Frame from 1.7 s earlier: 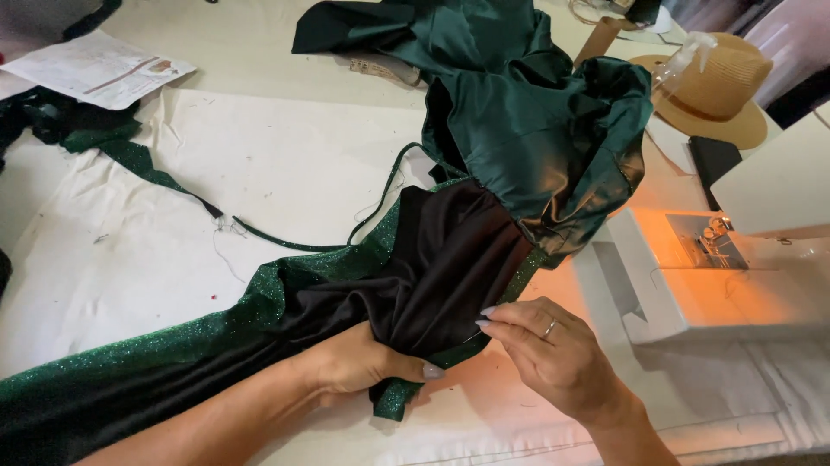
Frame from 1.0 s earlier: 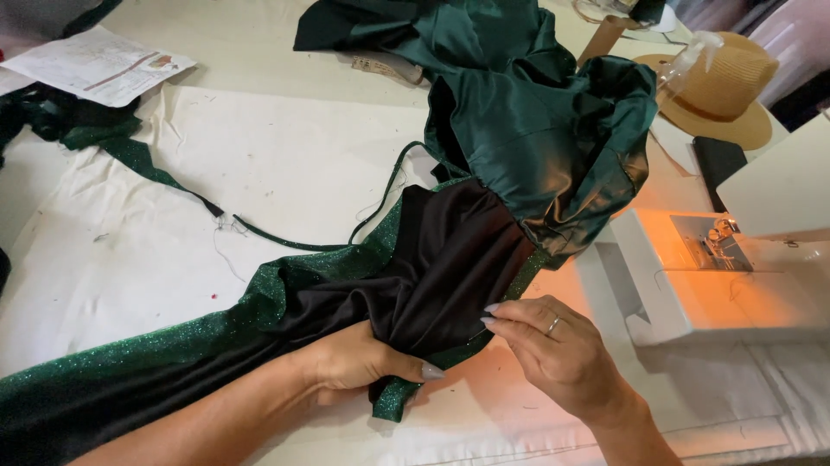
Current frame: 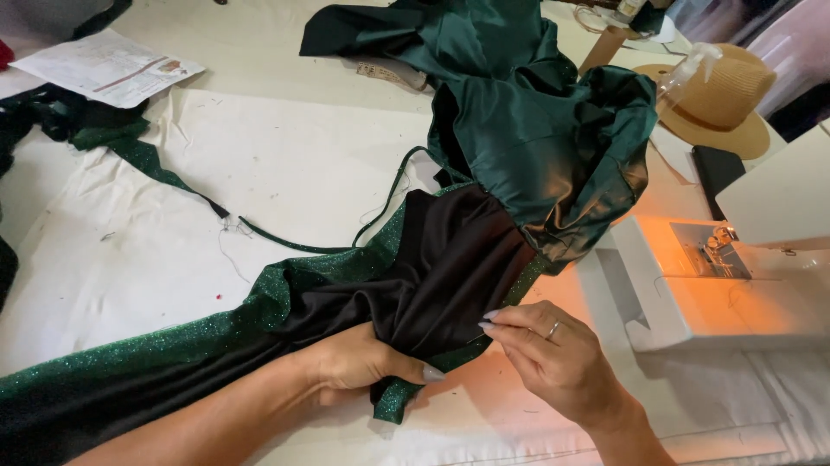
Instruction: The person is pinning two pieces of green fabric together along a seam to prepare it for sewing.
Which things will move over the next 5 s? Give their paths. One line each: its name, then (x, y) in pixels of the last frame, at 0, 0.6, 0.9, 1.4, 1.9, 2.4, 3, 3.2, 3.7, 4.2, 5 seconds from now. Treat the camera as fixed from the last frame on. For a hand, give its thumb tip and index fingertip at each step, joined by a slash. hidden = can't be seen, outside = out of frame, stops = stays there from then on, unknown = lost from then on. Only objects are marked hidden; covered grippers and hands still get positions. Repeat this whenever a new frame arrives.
thin silver needle: (477, 338) (476, 339) (468, 344) (464, 345) (461, 349) (462, 349) (458, 351) (450, 359) (444, 390) hidden hidden
left hand: (440, 377)/(449, 340) (440, 380)/(454, 345) (439, 380)/(444, 357) (440, 380)/(430, 374) (431, 368)/(432, 357) (430, 367)/(424, 360) (430, 364)/(432, 354) (429, 368)/(442, 351) (435, 391)/(435, 371) (434, 395)/(426, 384) (433, 394)/(428, 380)
right hand: (497, 332)/(489, 326) (494, 329)/(486, 324) (483, 341)/(482, 332) (478, 341)/(477, 334) (476, 338)/(475, 336) (473, 335)/(470, 335) (475, 346)/(470, 332) (469, 375)/(469, 348) (459, 397)/(445, 389) (452, 425)/(438, 428) outside/(399, 458)

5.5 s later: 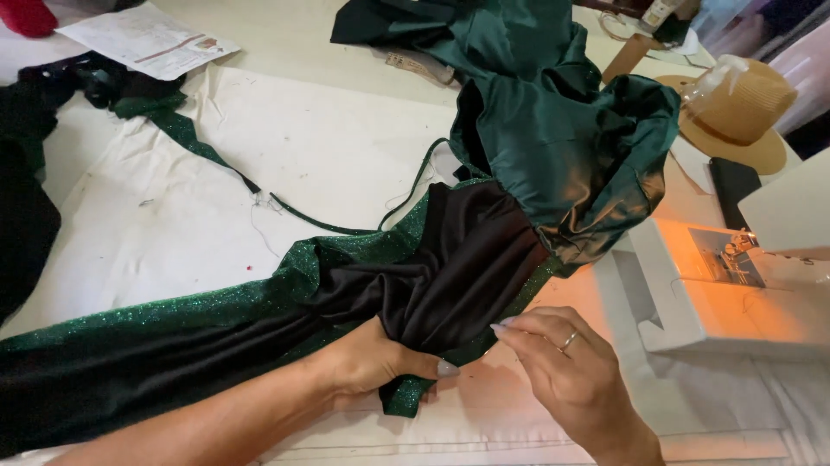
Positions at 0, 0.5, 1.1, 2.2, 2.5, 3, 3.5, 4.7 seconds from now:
thin silver needle: (492, 333) (478, 335) (475, 340) (465, 358) (462, 356) (457, 362) (456, 361) (451, 371)
left hand: (457, 372)/(447, 365) (454, 380)/(444, 368) (456, 386)/(444, 375) (452, 382)/(445, 374) (450, 399)/(442, 382) (443, 398)/(435, 382) (432, 390)/(440, 362) (438, 382)/(448, 342)
right hand: (506, 338)/(501, 328) (496, 327)/(488, 320) (493, 331)/(484, 325) (481, 355)/(476, 344) (479, 356)/(477, 345) (475, 355)/(469, 347) (472, 355)/(468, 350) (452, 392)/(447, 384)

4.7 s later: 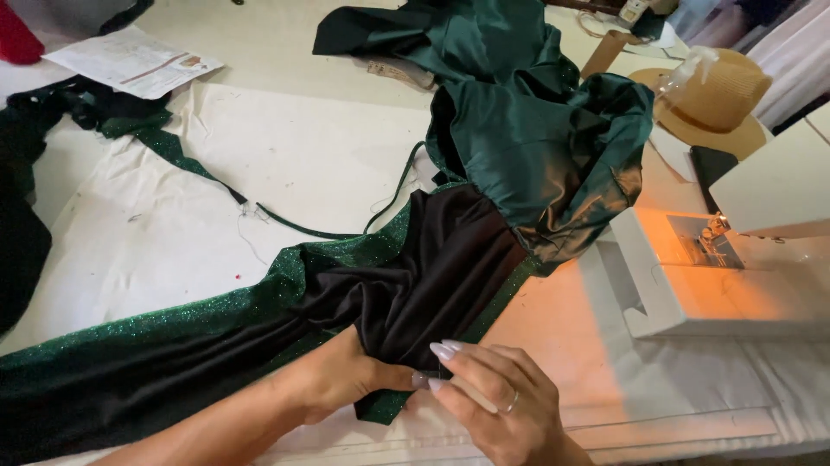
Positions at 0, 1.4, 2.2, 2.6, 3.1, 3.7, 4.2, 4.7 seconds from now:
thin silver needle: (438, 370) hidden hidden hidden (438, 357) (434, 360) (431, 367) (420, 369)
left hand: (428, 382)/(437, 343) (406, 399)/(414, 359) (411, 401)/(429, 360) (400, 396)/(416, 347) (408, 401)/(417, 351) (402, 399)/(412, 350) (403, 399)/(410, 365) (406, 404)/(418, 352)
right hand: (439, 391)/(435, 383) (382, 433)/(384, 433) outside/(410, 457) (467, 357)/(463, 353) (452, 347)/(446, 345) (452, 350)/(443, 344) (460, 349)/(441, 352) (438, 360)/(433, 357)

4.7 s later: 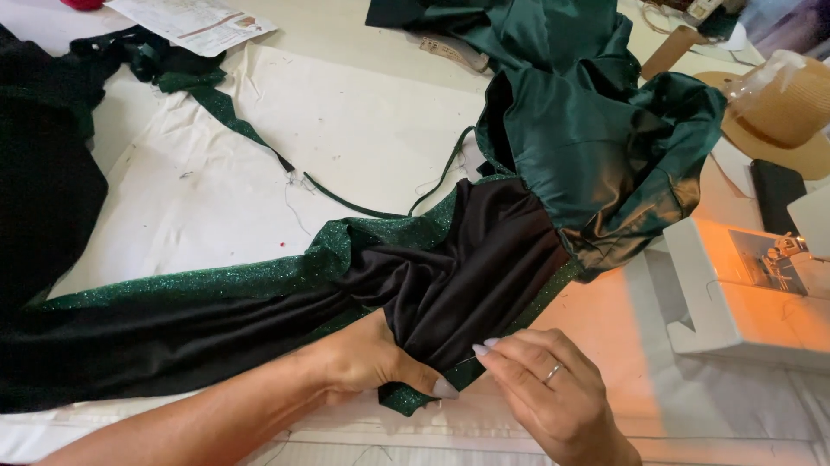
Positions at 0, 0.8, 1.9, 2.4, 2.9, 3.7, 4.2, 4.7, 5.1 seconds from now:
thin silver needle: (467, 360) (466, 364) (463, 387) (448, 436) hidden hidden hidden (487, 400) (462, 363)
left hand: (451, 394)/(459, 342) (445, 385)/(451, 353) (442, 394)/(456, 341) (441, 394)/(455, 351) (436, 391)/(446, 348) (435, 396)/(447, 347) (437, 390)/(448, 345) (433, 397)/(447, 328) (434, 398)/(452, 331)
right hand: (485, 353)/(482, 349) (490, 358)/(476, 352) (460, 397)/(459, 400) (460, 417)/(452, 419) (440, 430)/(438, 424) (394, 455)/(387, 443) unknown

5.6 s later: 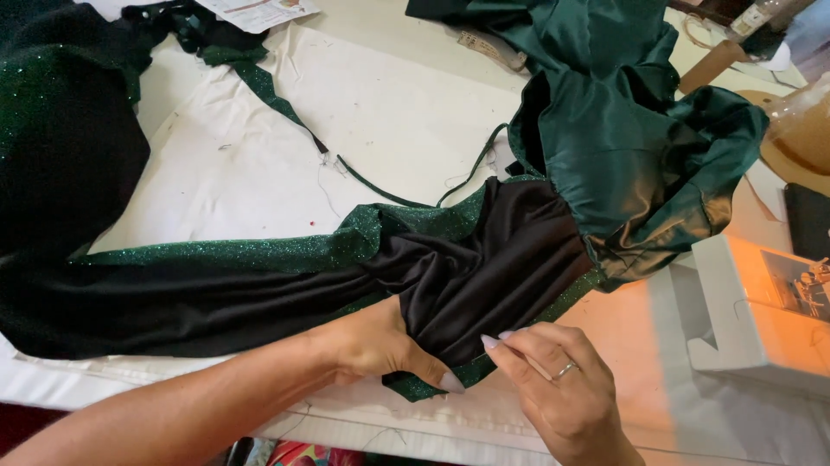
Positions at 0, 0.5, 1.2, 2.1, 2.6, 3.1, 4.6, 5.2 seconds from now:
thin silver needle: (481, 355) (477, 359) (477, 359) (473, 362) (472, 366) (468, 372) hidden (500, 398)
left hand: (460, 385)/(476, 324) (455, 386)/(474, 335) (457, 388)/(475, 333) (458, 394)/(473, 346) (456, 394)/(477, 339) (449, 391)/(467, 350) (428, 386)/(447, 339) (440, 387)/(455, 333)
right hand: (508, 347)/(489, 339) (508, 350)/(488, 344) (512, 352)/(487, 344) (492, 361)/(488, 353) (496, 364)/(484, 354) (492, 371)/(480, 365) (394, 439)/(388, 434) (505, 413)/(510, 405)

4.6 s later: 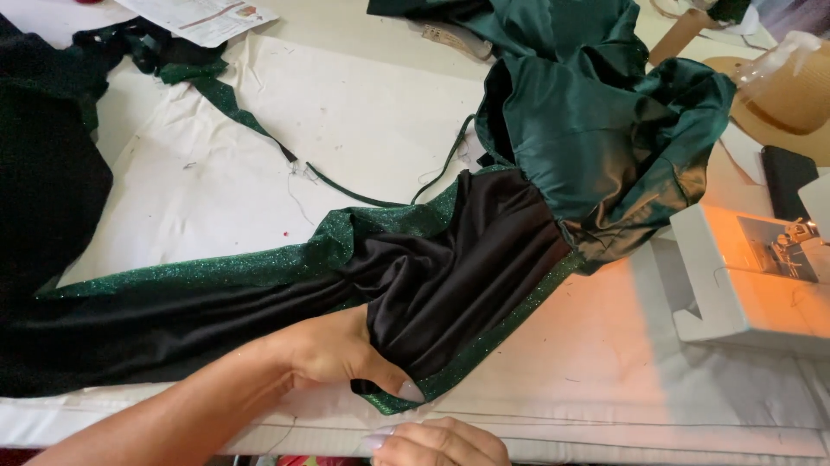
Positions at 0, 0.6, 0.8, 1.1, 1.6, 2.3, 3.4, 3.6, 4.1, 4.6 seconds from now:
green satin dress with black, glitter-edged panel: (508, 239) (512, 246) (512, 246) (510, 245) (515, 248) (500, 255) stops
thin silver needle: hidden (485, 403) (525, 352) (560, 336) (576, 333) (563, 359) (574, 361) (565, 361) (576, 364) (580, 363)
left hand: (412, 398)/(431, 346) (423, 398)/(440, 338) (426, 395)/(443, 338) (427, 293)/(447, 300) (281, 329)/(276, 299) outside/(483, 412) (307, 423)/(310, 416) (332, 433)/(315, 431) (431, 390)/(457, 403) (390, 374)/(375, 373)
right hand: (379, 457)/(373, 452) (491, 418)/(495, 409) (506, 366)/(506, 361) (540, 350)/(542, 346) (567, 348)/(572, 339) (536, 375)/(537, 370) (551, 376)/(552, 370) (543, 377)/(545, 370) (548, 382)/(552, 376) (555, 380)/(558, 370)

